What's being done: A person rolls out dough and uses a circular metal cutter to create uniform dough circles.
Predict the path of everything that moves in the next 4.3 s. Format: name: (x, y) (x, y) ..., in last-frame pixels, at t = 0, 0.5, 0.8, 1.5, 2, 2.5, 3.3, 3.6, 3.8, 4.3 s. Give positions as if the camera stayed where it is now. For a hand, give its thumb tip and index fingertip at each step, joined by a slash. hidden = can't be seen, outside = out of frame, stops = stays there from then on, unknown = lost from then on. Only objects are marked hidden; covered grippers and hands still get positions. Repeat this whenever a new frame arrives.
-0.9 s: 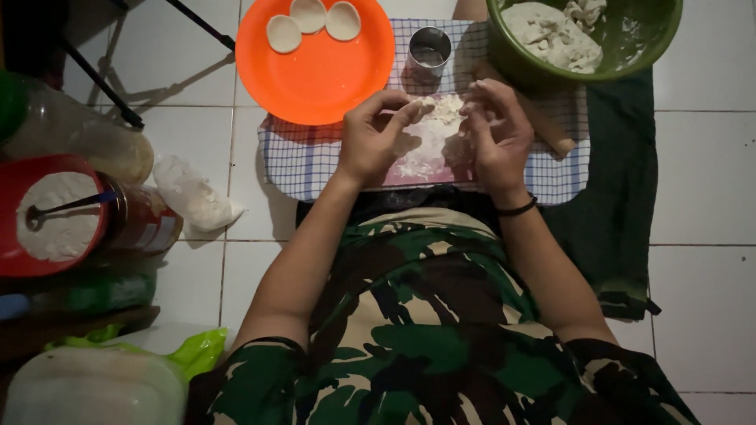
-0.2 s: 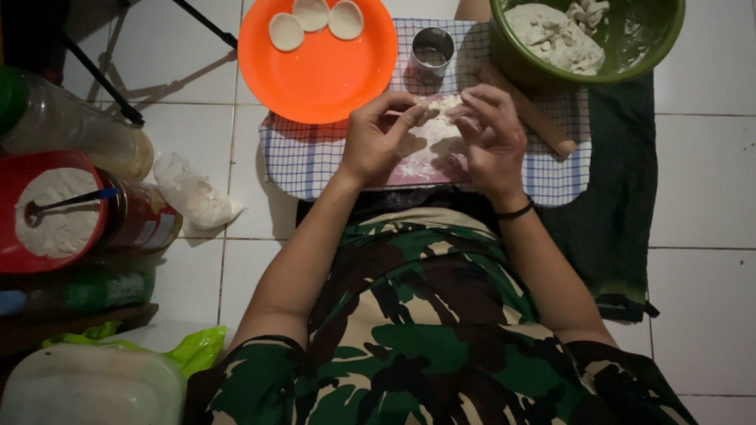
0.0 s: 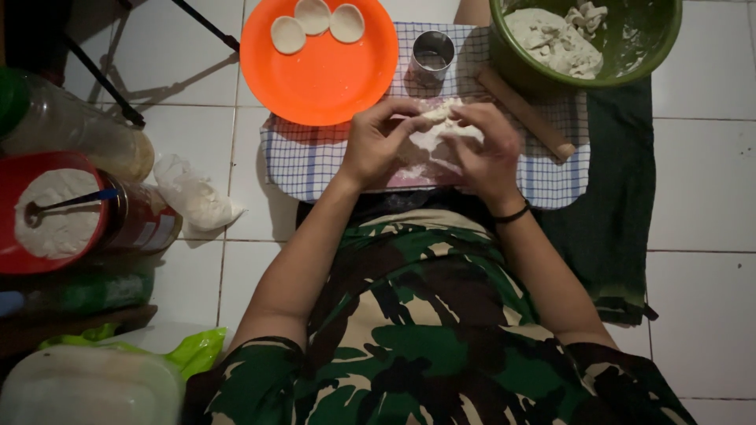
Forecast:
small white dough circle: (438, 113) (448, 118) (435, 123) (451, 122) (436, 122) (446, 131) (442, 127) (438, 119) (433, 129) (432, 116)
left hand: (427, 118)/(423, 109) (441, 141)/(439, 110) (433, 125)/(431, 115) (407, 100)/(411, 101) (433, 130)/(434, 112) (438, 142)/(438, 113) (439, 148)/(433, 109) (432, 131)/(431, 115) (427, 130)/(435, 121) (427, 120)/(429, 106)
right hand: (436, 134)/(449, 108) (448, 126)/(451, 112) (443, 126)/(437, 117) (449, 125)/(454, 127) (454, 121)/(444, 116) (447, 132)/(450, 123) (449, 126)/(452, 121) (441, 128)/(457, 101) (436, 132)/(440, 123) (443, 125)/(456, 94)

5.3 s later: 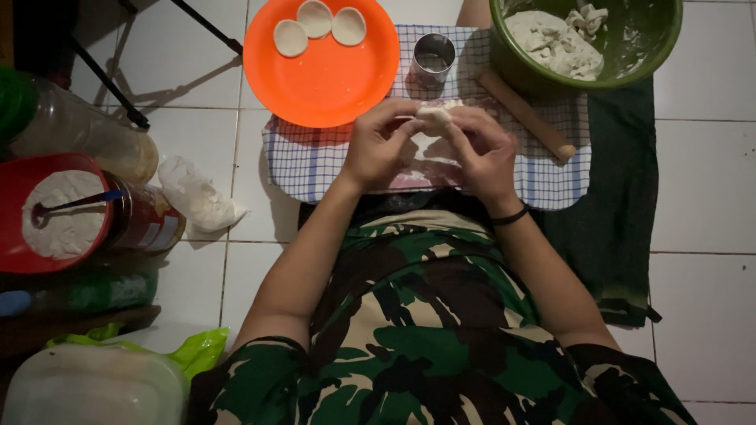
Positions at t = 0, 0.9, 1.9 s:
right hand: (443, 125)/(447, 118) (432, 128)/(438, 119) (430, 133)/(441, 111)

